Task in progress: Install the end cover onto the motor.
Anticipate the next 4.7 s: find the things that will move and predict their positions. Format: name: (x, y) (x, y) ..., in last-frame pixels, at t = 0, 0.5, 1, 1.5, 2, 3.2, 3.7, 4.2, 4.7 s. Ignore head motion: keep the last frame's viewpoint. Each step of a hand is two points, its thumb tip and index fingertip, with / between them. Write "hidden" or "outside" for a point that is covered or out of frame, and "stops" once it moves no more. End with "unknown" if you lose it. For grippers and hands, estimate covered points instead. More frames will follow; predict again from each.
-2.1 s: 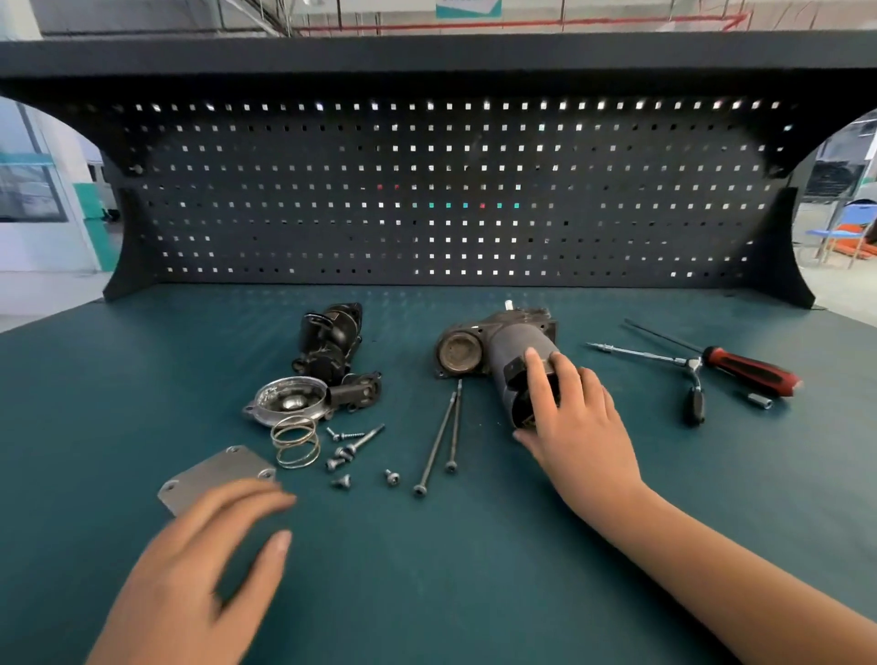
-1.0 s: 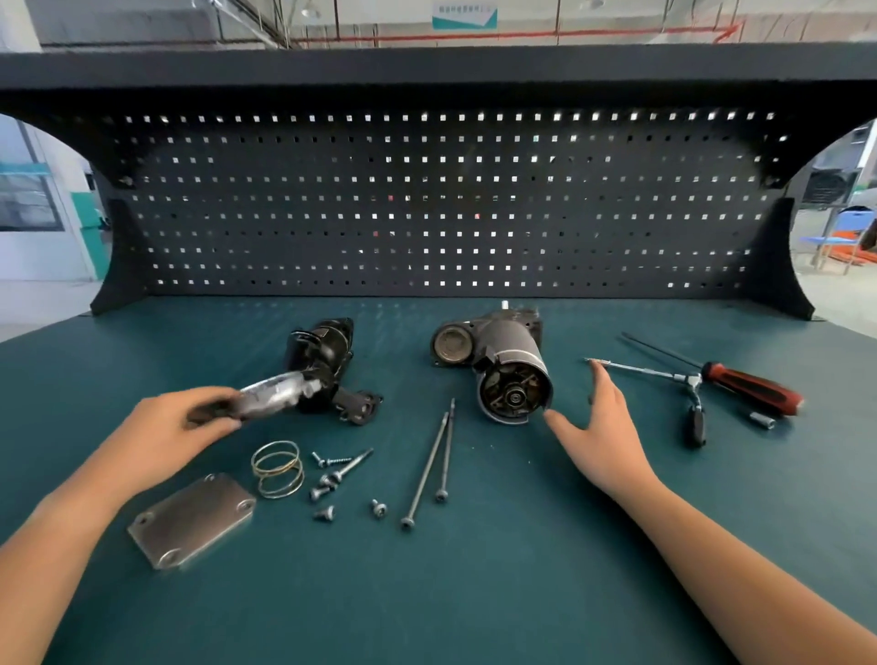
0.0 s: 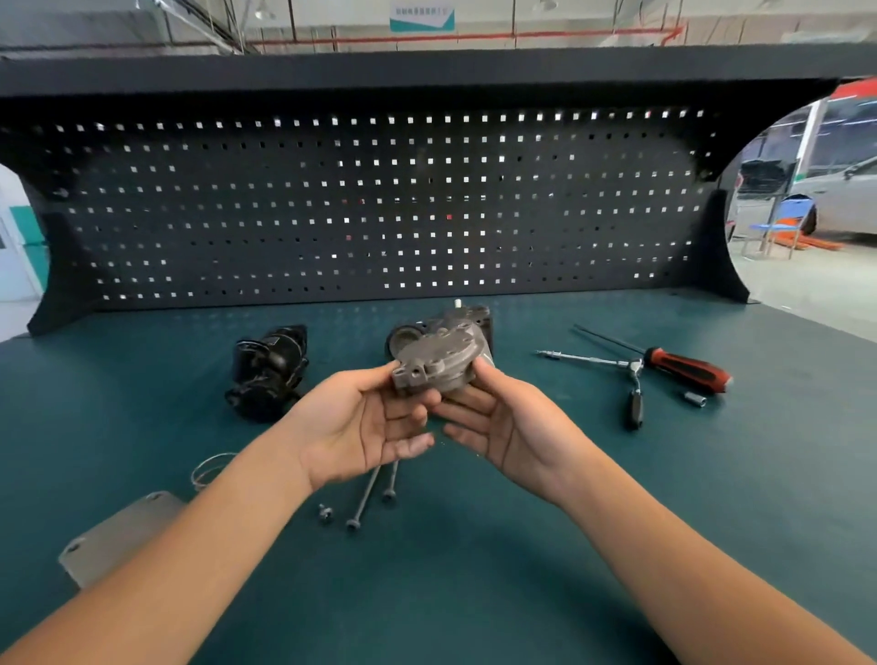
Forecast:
round silver end cover: (440, 357) (443, 375) (441, 402) (446, 402) (475, 394) (464, 389) stops
left hand: (407, 365)/(438, 385) (398, 383)/(416, 362) (420, 393)/(416, 364) (432, 373)/(427, 349) (481, 363)/(481, 343) (450, 411)/(432, 339) (455, 380)/(429, 333) (460, 387)/(425, 343) (465, 386)/(433, 342)
right hand: (471, 357)/(435, 364) (468, 368)/(468, 338) (450, 410)/(466, 378) (528, 412)/(521, 394) (470, 410)/(506, 361) (449, 413)/(480, 334) (460, 397)/(477, 336) (454, 401)/(474, 334) (458, 415)/(485, 339)

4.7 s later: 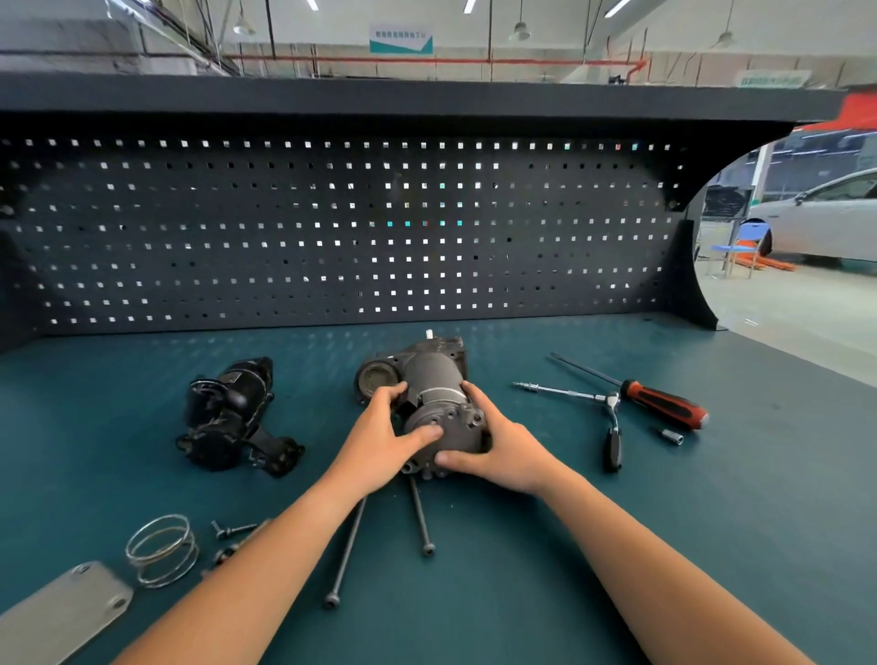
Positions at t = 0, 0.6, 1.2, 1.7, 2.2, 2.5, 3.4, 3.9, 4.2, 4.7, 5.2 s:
round silver end cover: (445, 432) (440, 436) (437, 435) (433, 444) (436, 445) (432, 444) stops
left hand: (439, 428)/(407, 379) (425, 476)/(390, 368) (434, 464)/(397, 384) (431, 478)/(399, 389) (434, 481)/(410, 382) (427, 481)/(393, 425) (413, 481)/(383, 428) (428, 469)/(404, 385) (428, 464)/(407, 391) (429, 466)/(414, 391) (426, 475)/(400, 384)
right hand: (432, 460)/(461, 375) (431, 470)/(462, 377) (430, 474)/(454, 376) (430, 482)/(449, 385) (430, 490)/(451, 383) (426, 479)/(448, 383) (429, 465)/(459, 386) (419, 455)/(441, 377) (421, 452)/(442, 381) (420, 434)/(440, 377) (468, 445)/(448, 383)

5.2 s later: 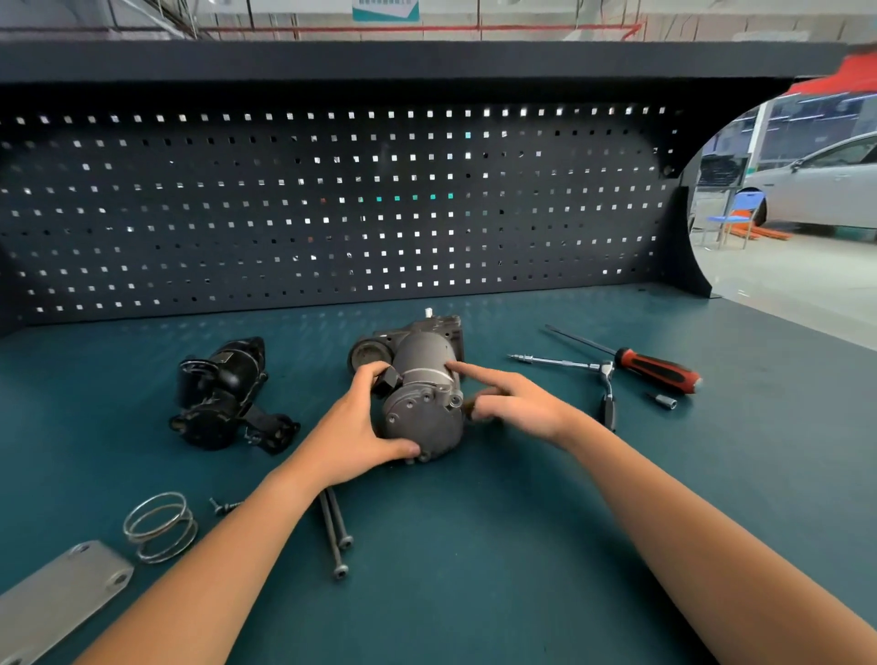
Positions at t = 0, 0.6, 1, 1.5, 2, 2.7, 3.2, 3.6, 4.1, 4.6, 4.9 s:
round silver end cover: (422, 420) (424, 415) (423, 418) (405, 298) (456, 250) (448, 248) (462, 246) (462, 252) (471, 261) (461, 239) (466, 255)
gray cylindrical motor with housing: (422, 355) (414, 352) (418, 365) (450, 391) (470, 375) (455, 366) (464, 362) stops
left hand: (422, 446)/(393, 358) (435, 445)/(389, 365) (434, 444)/(398, 367) (415, 276)/(415, 304) (469, 218)/(446, 289) (466, 214)/(483, 201) (516, 241)/(533, 209) (504, 225)/(529, 210) (506, 230)/(536, 211) (463, 168)/(515, 200) (478, 232)/(525, 220)
right hand: (463, 416)/(441, 356) (446, 411)/(399, 352) (448, 437)/(403, 353) (431, 404)/(420, 307) (430, 357)/(465, 273) (438, 363)/(439, 296) (445, 341)/(453, 286) (441, 342)/(453, 282) (434, 341)/(516, 235) (419, 333)/(479, 215) (414, 332)/(482, 226)

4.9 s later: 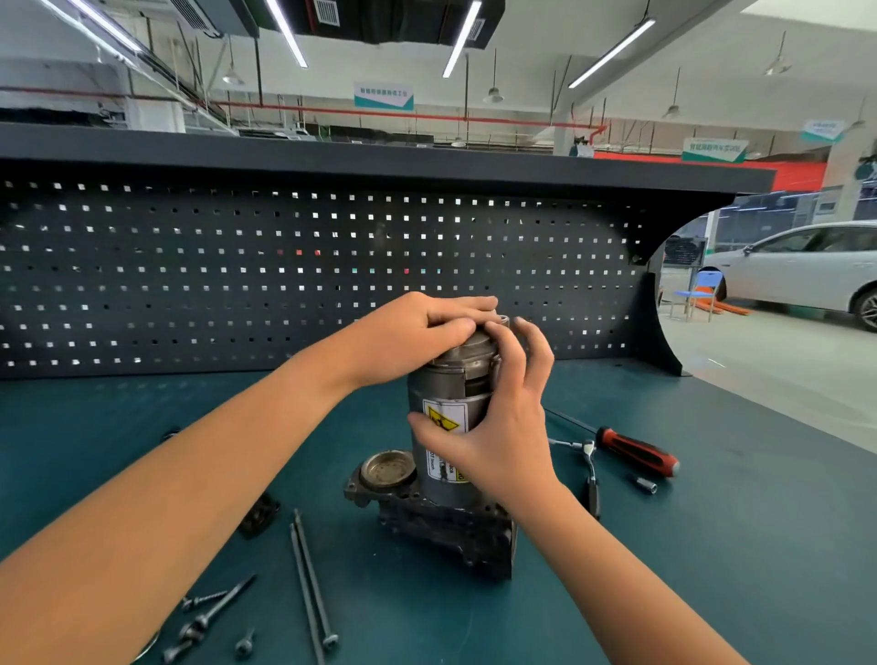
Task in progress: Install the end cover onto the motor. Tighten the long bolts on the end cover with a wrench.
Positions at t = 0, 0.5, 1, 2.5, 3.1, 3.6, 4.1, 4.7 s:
long steel bolt: (306, 595) (306, 595) (306, 595) (339, 237) (390, 244) (416, 413) (413, 416) (413, 406)
left hand: (471, 327)/(514, 320) (348, 248)/(374, 245) (201, 402)/(256, 407) (259, 73)/(279, 81) (375, 113)/(386, 118) (409, 306)/(426, 303) (416, 475)/(421, 476) (412, 463)/(415, 467)
right hand: (407, 418)/(474, 321) (408, 411)/(452, 334) (413, 403)/(462, 330) (415, 401)/(455, 330) (417, 402)/(458, 329) stops

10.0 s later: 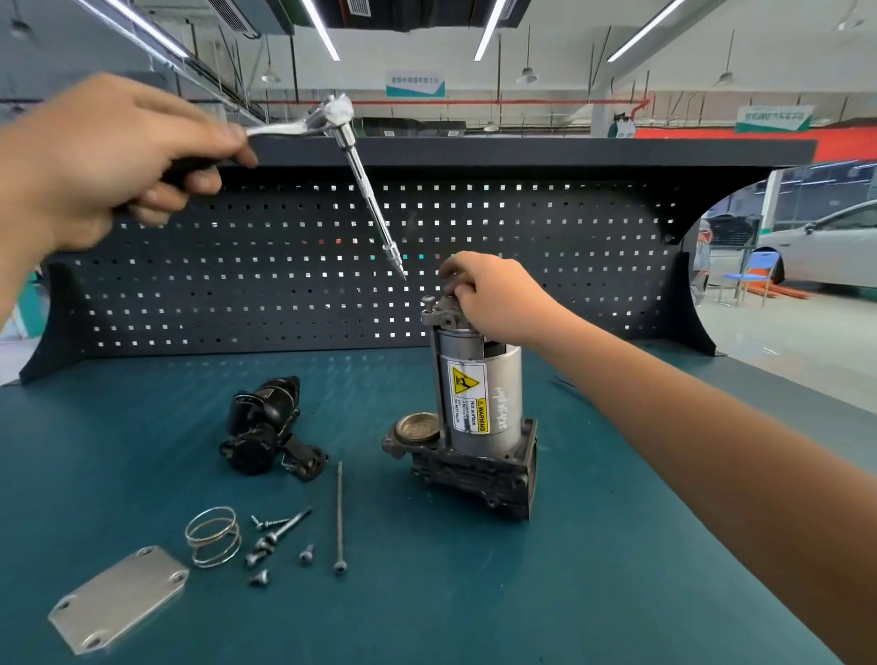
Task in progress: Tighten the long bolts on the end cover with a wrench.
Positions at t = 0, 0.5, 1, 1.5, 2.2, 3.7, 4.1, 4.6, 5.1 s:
ratchet wrench with extension: (322, 119) (324, 225) (326, 225) (321, 86) hidden hidden hidden hidden (428, 113)
left hand: (252, 131)/(253, 169) (261, 250)/(273, 255) (270, 239)/(269, 266) outside/(255, 54) unknown
right hand: (463, 280)/(438, 271) (428, 284)/(437, 289) (434, 267)/(435, 277) (441, 262)/(412, 257) unknown

